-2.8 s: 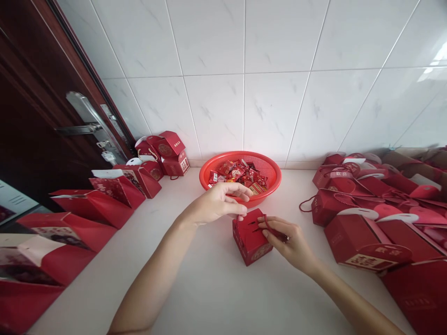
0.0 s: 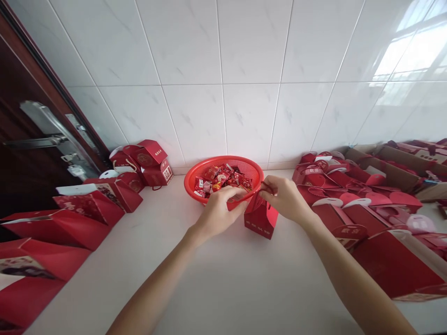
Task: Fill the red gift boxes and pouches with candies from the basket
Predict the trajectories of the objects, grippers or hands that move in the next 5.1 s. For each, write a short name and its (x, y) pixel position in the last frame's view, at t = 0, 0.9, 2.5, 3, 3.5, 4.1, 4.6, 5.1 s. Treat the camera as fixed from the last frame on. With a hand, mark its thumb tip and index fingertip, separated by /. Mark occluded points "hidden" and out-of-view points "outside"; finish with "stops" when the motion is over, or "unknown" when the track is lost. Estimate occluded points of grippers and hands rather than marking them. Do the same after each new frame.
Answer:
small red gift box with cord handle: (261, 216) (296, 185) hidden hidden hidden hidden hidden hidden
red gift box with white-lined flaps: (152, 154) (152, 154) (152, 154) (152, 154) (152, 154) (152, 153) (152, 152) (174, 169)
left hand: (248, 203)/(250, 195) outside unknown
right hand: (264, 193)/(270, 195) (313, 145)/(315, 151) unknown

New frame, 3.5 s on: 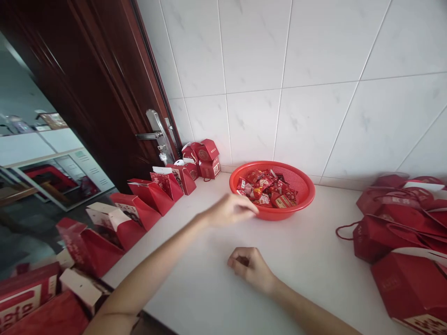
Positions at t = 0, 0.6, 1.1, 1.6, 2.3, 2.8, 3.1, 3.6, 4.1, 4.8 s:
red gift box with white-lined flaps: (207, 151) (208, 149) (209, 148) (224, 166) (280, 230) (275, 240) (276, 251) (272, 243) (277, 253) (279, 256)
right hand: (226, 262)/(232, 271) (228, 266)/(231, 272) (226, 266)/(228, 269) (267, 207)/(265, 217) (300, 238)/(294, 242) (293, 246)/(293, 260) (285, 259)/(291, 274) (291, 251)/(300, 259) (289, 253)/(283, 253) unknown

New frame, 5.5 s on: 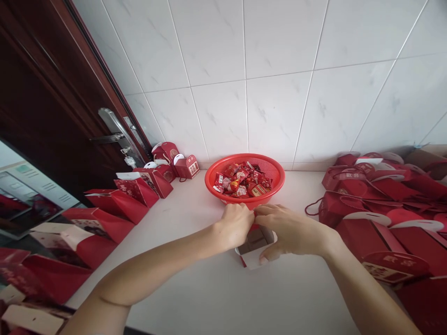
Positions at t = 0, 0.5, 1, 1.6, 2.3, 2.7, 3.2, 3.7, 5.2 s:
red gift box with white-lined flaps: (255, 248) (250, 246) (250, 243) (251, 240) (254, 234) (251, 233) stops
bunch of red-wrapped candies: hidden hidden hidden hidden hidden hidden hidden (254, 165) (268, 160)
left hand: (241, 234)/(245, 228) (232, 213)/(237, 210) (235, 238)/(237, 215) (228, 255)/(236, 212) (235, 247)/(240, 207) (223, 196)/(223, 202) (232, 195)/(238, 184) (254, 159)/(250, 168) (247, 174)/(245, 173)
right hand: (256, 262)/(254, 238) (267, 266)/(241, 209) (271, 266)/(243, 209) (273, 255)/(249, 209) (275, 241)/(262, 203) (267, 187)/(263, 180) (256, 164)/(257, 169) (250, 166)/(253, 170) (263, 161)/(265, 161)

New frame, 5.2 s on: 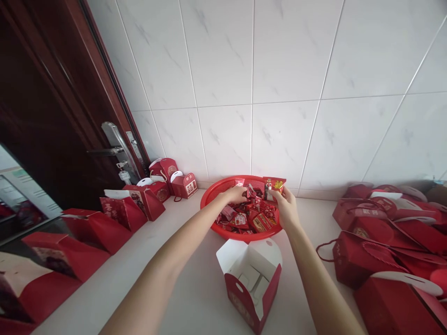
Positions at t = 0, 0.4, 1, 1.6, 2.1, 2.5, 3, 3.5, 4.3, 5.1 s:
left hand: (249, 199)/(247, 197) (253, 210)/(249, 210) (248, 223)/(249, 220) (255, 215)/(252, 211) (259, 206)/(257, 201) (272, 194)/(260, 184) (257, 206)/(254, 201) (237, 231)/(231, 220) (232, 234)/(233, 227) (228, 202)/(241, 193)

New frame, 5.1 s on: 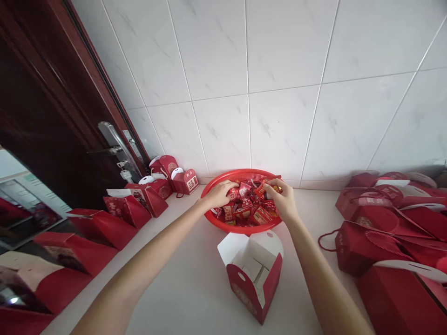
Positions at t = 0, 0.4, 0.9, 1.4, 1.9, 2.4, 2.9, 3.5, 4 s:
left hand: (229, 196)/(241, 187) (260, 199)/(257, 197) (254, 189)/(250, 178) (261, 190)/(258, 188) (265, 192)/(262, 186) (265, 194)/(265, 169) (251, 189)/(246, 187) (244, 200)/(237, 200) (246, 184)/(237, 189)
right hand: (264, 183)/(266, 188) (264, 183)/(267, 188) (264, 181)/(267, 187) (263, 181)/(266, 187) (264, 179)/(262, 183) (264, 180)/(263, 184) (272, 178)/(274, 183) stops

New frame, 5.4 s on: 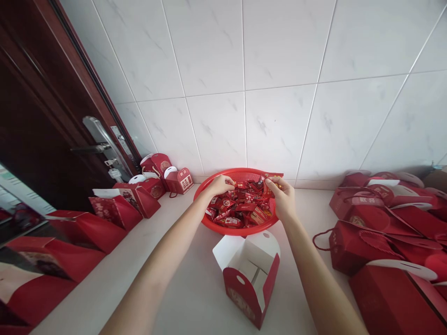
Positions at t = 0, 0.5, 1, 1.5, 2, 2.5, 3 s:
left hand: (234, 189)/(235, 188) (249, 201)/(252, 197) (244, 197)/(248, 194) (239, 201)/(242, 202) (244, 208)/(246, 200) (249, 205)/(246, 201) (251, 188)/(252, 187)

